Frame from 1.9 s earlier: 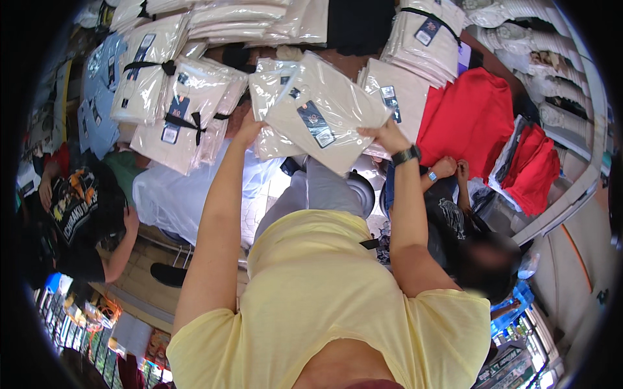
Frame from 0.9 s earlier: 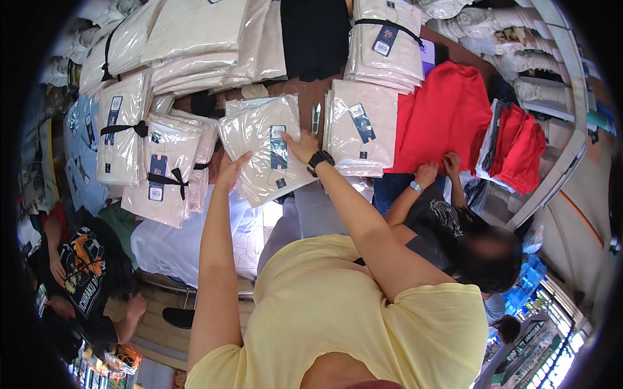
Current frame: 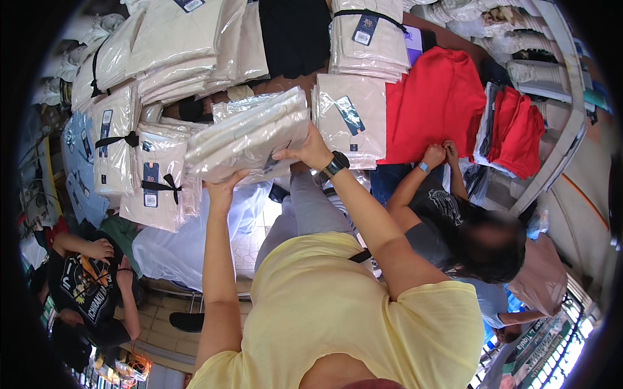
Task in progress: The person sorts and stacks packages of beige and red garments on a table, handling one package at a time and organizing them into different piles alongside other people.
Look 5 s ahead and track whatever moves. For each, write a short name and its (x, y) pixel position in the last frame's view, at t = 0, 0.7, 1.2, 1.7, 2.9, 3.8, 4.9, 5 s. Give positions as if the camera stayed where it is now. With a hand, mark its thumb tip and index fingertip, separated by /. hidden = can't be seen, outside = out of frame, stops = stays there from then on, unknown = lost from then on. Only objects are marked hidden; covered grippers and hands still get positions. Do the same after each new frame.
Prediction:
stack of bagged beige garments: (249, 141) (255, 173) (274, 173) (303, 41) (261, 34) stops
bagged beige garment with slanted blue tag: (234, 105) (234, 105) (234, 105) (234, 105) (261, 139) (264, 138) (239, 87) (239, 91)
left hand: (248, 172)/(234, 158) (234, 179)/(225, 165) (255, 181)/(245, 161) (297, 66)/(274, 48) (241, 163)/(235, 158) (227, 145)/(218, 135) (214, 129)/(208, 120) (214, 135)/(209, 127)
right hand: (276, 159)/(285, 116) (263, 171)/(280, 143) (291, 180)/(302, 146) (342, 53)/(352, 36) (278, 142)/(291, 133) (283, 125)/(301, 114) (264, 99)/(268, 82) (263, 104)/(268, 86)

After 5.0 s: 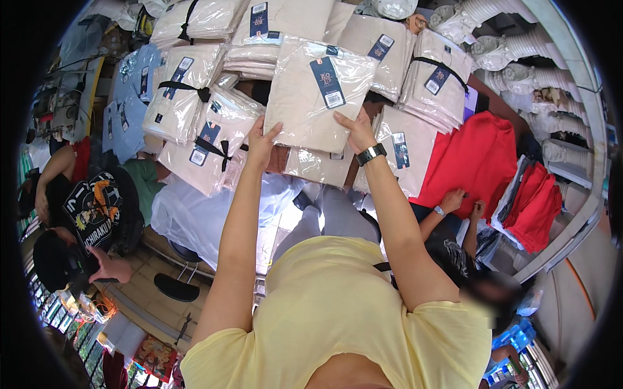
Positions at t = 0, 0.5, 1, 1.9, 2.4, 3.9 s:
bagged beige garment with slanted blue tag: (317, 94) (318, 118) (314, 155) (348, 186) (397, 151) (395, 149)
bagged beige garment with orange and blue tags: (318, 164) (318, 164) (318, 164) (318, 164) (322, 142) (277, 40)
left hand: (282, 124)/(278, 115) (285, 151)/(280, 137) (294, 177)/(291, 165) (323, 194)/(317, 176) (354, 146)/(348, 124) (232, 34)/(238, 33)
right hand: (336, 114)/(343, 100) (339, 127)/(341, 115) (339, 156)/(337, 140) (362, 188)/(366, 170) (414, 157)/(430, 149) (351, 99)/(351, 96)

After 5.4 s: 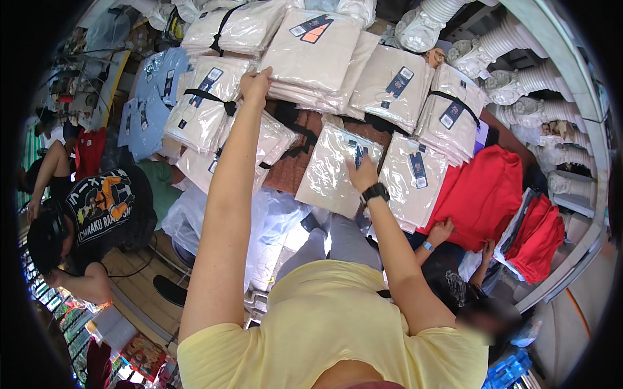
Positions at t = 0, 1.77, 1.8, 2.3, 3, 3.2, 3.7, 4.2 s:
bagged beige garment with orange and blue tags: (311, 51) (336, 174) (334, 174) (343, 169) stops
bagged beige garment with straight blue tag: hidden (310, 47) (308, 50) (319, 68) (348, 122) (329, 164) (267, 211) (278, 208)
left hand: (271, 68)/(261, 72) (320, 202)/(318, 202) (316, 197)/(314, 195) (290, 95)/(288, 98) (290, 121)/(308, 123) (309, 166)/(304, 144) (258, 219)/(256, 204) (268, 217)/(266, 199)
right hand: (347, 163)/(365, 154) (330, 72)/(339, 79) (328, 73)/(337, 80) (346, 89)/(352, 87) (374, 136)/(379, 120) (350, 177)/(354, 159) (339, 188)/(363, 200) (336, 189)/(364, 194)

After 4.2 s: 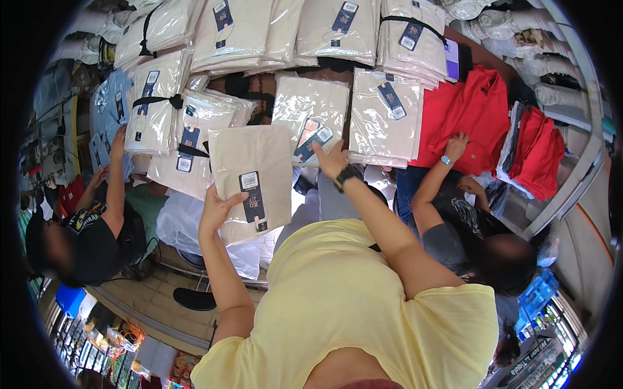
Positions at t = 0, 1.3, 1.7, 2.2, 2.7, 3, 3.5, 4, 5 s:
bagged beige garment with orange and blue tags: (311, 119) (311, 119) (309, 119) (301, 130) (302, 134) (311, 117) (279, 112) stops
bagged beige garment with straight blue tag: (250, 182) (380, 21) (360, 23) stops
thick stack of bagged beige garments: (232, 31) (232, 31) (232, 31) (232, 31) (232, 31) (232, 31) (232, 31) (228, 26) (296, 56)
left hand: (245, 195)/(239, 178) (241, 62)/(234, 52) (291, 125)/(275, 118) (292, 152)/(286, 143) (278, 138)/(272, 128) (298, 131)/(283, 115) (240, 77)/(225, 77) (226, 58)/(226, 62) (278, 66)/(274, 64)
right hand: (310, 145)/(342, 142) (402, 22)/(426, 15) (321, 129)/(346, 120) (315, 138)/(324, 118) (323, 131)/(322, 120) (329, 122)/(336, 111) (304, 78)/(317, 64) (248, 40)/(270, 39) (330, 65)/(328, 61)

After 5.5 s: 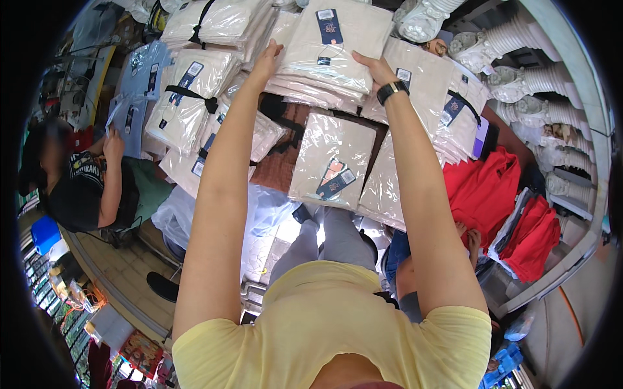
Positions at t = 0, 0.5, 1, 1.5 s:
thick stack of bagged beige garments: (333, 47) (316, 56) (313, 165) (349, 165)
left hand: (271, 42)/(277, 48) (298, 61)/(293, 67) (290, 171)/(292, 163) (328, 161)/(326, 141)
right hand: (350, 54)/(352, 53) (337, 64)/(345, 59) (339, 184)/(334, 167) (370, 188)/(363, 172)

